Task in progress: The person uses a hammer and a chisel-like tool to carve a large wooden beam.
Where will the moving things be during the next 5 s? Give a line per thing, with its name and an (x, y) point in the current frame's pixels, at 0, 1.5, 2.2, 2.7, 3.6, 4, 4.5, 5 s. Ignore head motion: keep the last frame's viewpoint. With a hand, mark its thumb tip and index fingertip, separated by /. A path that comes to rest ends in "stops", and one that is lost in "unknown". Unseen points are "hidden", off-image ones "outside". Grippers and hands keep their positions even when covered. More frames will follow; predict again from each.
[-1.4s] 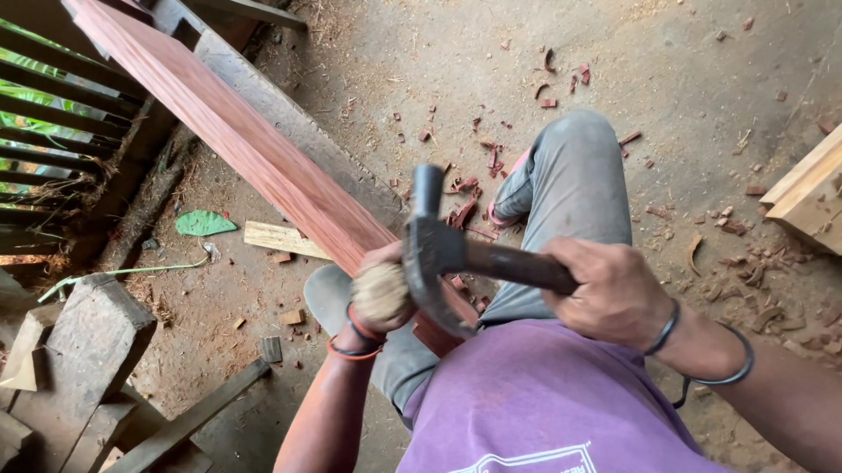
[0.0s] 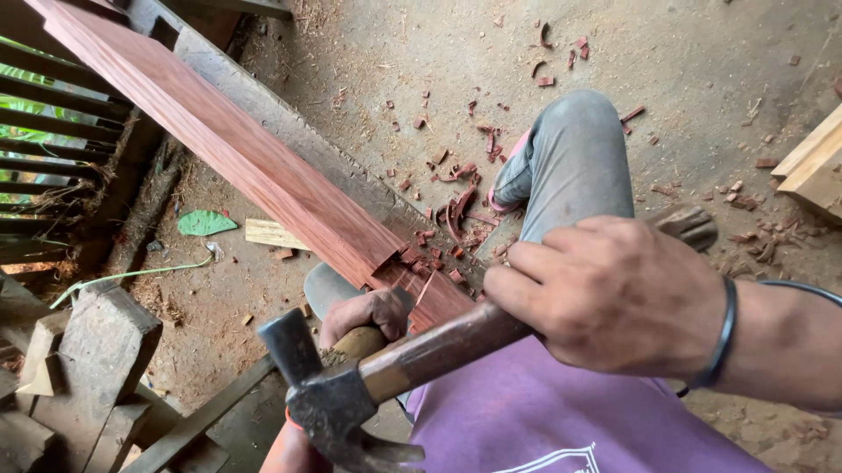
claw hammer with wooden handle: (428, 355) (396, 411) (426, 345) (388, 420) (414, 356) (428, 337) (435, 330) (422, 371)
wooden-handled chisel: (360, 342) (362, 339) (374, 325) (361, 332) (377, 319) (380, 318) (384, 311) (379, 317)
left hand: (400, 346)/(386, 339) (416, 331)/(390, 327) (411, 334)/(400, 320) (412, 325)/(390, 324) (412, 323)/(400, 311) (404, 324)/(398, 313) (412, 314)/(406, 306) (423, 319)/(406, 308)
right hand: (524, 294)/(533, 293) (499, 339)/(489, 319) (500, 305)/(494, 297) (496, 351)/(483, 315) (514, 305)/(508, 299) (517, 292)/(513, 289) (522, 294)/(518, 288) (508, 309)/(499, 297)

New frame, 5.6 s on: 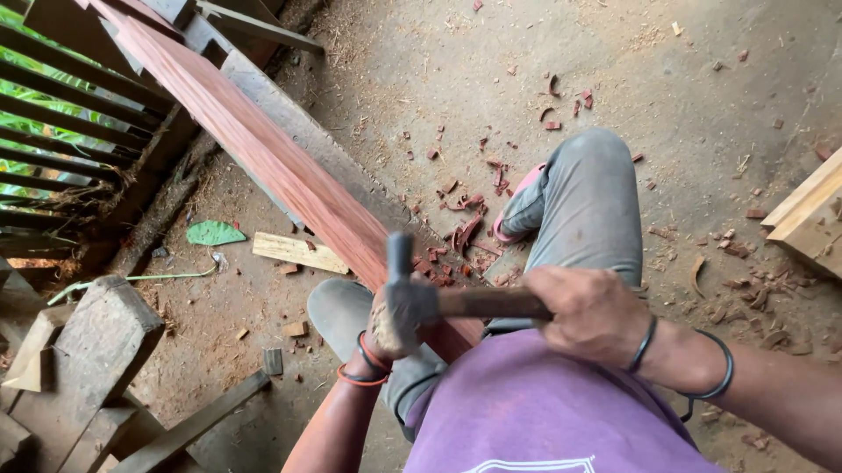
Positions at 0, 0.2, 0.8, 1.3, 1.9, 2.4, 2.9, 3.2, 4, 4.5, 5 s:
claw hammer with wooden handle: (467, 302) (528, 273) (588, 267) (591, 226) (581, 216) (574, 214) (580, 216) (571, 212) (536, 256) (477, 380) (456, 406)
wooden-handled chisel: (389, 322) (387, 277) (290, 319) (342, 336) (348, 332) (349, 332) (353, 333) (352, 336) (341, 418) (371, 360) (375, 349)
left hand: (419, 298)/(423, 298) (430, 245)/(413, 250) (310, 318)/(286, 305) (363, 334)/(328, 317) (368, 332)/(335, 313) (370, 332)/(335, 313) (373, 334)/(339, 315) (373, 338)/(341, 321) (402, 396)/(382, 396) (423, 343)/(406, 344) (432, 322)/(410, 331)
right hand: (537, 298)/(539, 297) (577, 304)/(581, 294) (593, 301)/(614, 290) (582, 254)/(616, 261) (581, 246)/(617, 252) (575, 243)/(608, 246) (579, 245)/(614, 249) (575, 241)/(609, 241) (593, 301)/(594, 249) (584, 407)/(577, 307) (578, 421)/(566, 316)

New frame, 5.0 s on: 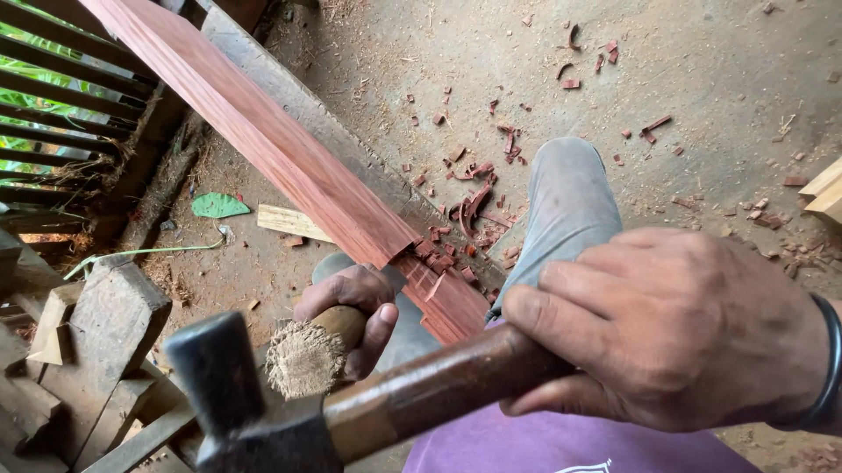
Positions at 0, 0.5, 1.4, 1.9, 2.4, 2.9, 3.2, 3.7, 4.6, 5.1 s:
claw hammer with wooden handle: (401, 394) (398, 397) (399, 390) (394, 425) (391, 428) (397, 436) (426, 332) (405, 361) (412, 340) (411, 346)
wooden-handled chisel: (337, 328) (339, 327) (343, 319) (357, 326) (354, 314) (353, 311) (359, 301) (361, 298) (362, 292) (367, 290)
left hand: (397, 301)/(375, 310) (397, 306)/(376, 312) (399, 297)/(388, 298) (408, 296)/(397, 299) (404, 298)/(387, 299) (403, 296)/(389, 299) (407, 290)/(395, 288) (405, 282)/(389, 286) (403, 282)/(394, 282) (407, 279)/(398, 276)
right hand: (525, 414)/(527, 302) (527, 420)/(515, 306) (497, 426)/(502, 324) (516, 459)/(526, 325) (501, 437)/(510, 326) (514, 440)/(525, 327) (513, 367)/(542, 298) (493, 382)/(523, 310) (494, 367)/(527, 301) (488, 370)/(521, 307)

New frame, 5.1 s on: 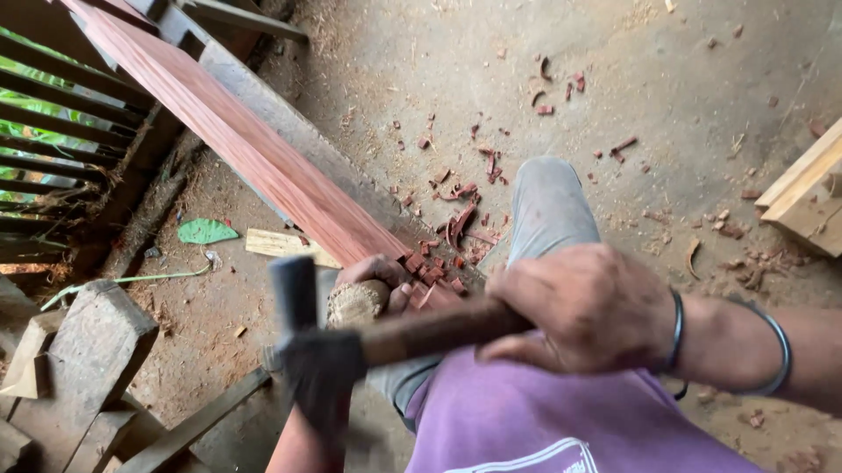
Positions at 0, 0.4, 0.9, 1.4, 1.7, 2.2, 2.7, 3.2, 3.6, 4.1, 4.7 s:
claw hammer with wooden handle: (414, 335) (428, 319) (431, 285) (428, 322) (432, 325) (435, 315) (426, 316) (419, 331) (416, 360) (422, 376) (437, 353)
wooden-handled chisel: (368, 297) (373, 295) (366, 299) (356, 306) (360, 307) (363, 302) (362, 295) (365, 298) (354, 326) (352, 319) (361, 313)
left hand: (407, 286)/(398, 283) (413, 289)/(401, 289) (403, 288)/(403, 279) (396, 325)/(387, 309) (403, 307)/(388, 308) (395, 304)/(392, 297) (388, 299)/(394, 294) (405, 291)/(395, 291) (406, 304)/(387, 313) (403, 307)/(388, 306) (410, 305)/(395, 302)
right hand: (487, 353)/(516, 297) (482, 343)/(508, 289) (481, 313)/(496, 245) (504, 351)/(523, 281) (512, 358)/(532, 300) (498, 345)/(526, 286) (491, 351)/(520, 294) (495, 354)/(520, 302) (497, 384)/(509, 299) (501, 388)/(511, 310) (517, 381)/(528, 303)

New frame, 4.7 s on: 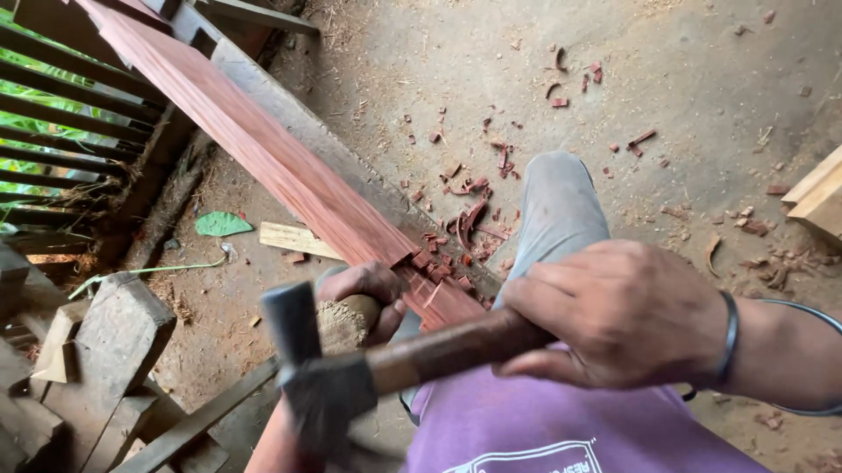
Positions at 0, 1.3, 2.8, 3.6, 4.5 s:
claw hammer with wooden handle: (428, 357) (398, 364) (387, 410) (439, 309) (413, 320)
wooden-handled chisel: (357, 314) (357, 317) (361, 305) (377, 289) (361, 294)
right hand: (508, 386)/(522, 304) (486, 392)/(500, 298) (468, 403)/(485, 326) (495, 345)/(520, 293) (471, 353)/(503, 293)

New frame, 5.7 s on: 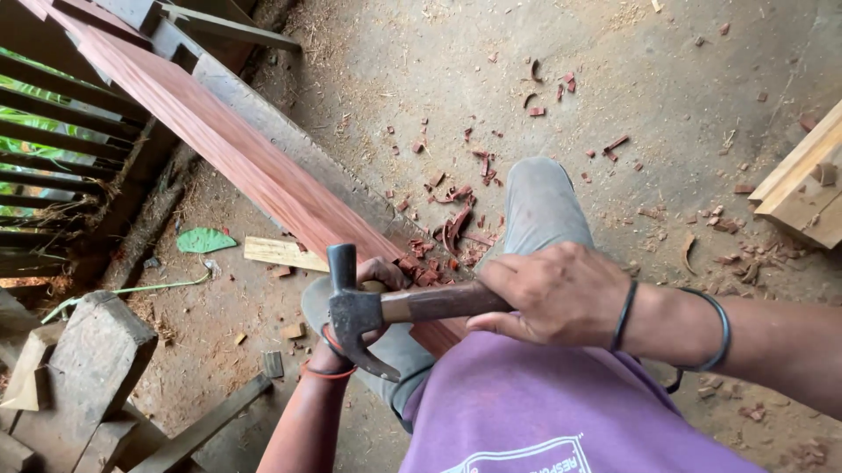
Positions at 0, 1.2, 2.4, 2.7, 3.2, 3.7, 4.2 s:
claw hammer with wooden handle: (428, 304) (428, 327) (421, 358) (430, 348) (439, 356) (438, 335) (438, 334)
wooden-handled chisel: (372, 286) (365, 309) (348, 341) (357, 335) (365, 339) (373, 322) (372, 321)
left hand: (403, 304)/(394, 291) (401, 311)/(392, 306) (399, 337)/(381, 336) (401, 335)/(385, 333) (408, 328)/(394, 328) (402, 329)/(393, 326) (411, 321)/(394, 315)
right hand: (476, 337)/(504, 295) (491, 357)/(515, 310) (499, 382)/(506, 300) (506, 380)/(518, 312) (513, 395)/(524, 326) (506, 361)/(528, 315) (496, 357)/(519, 301)

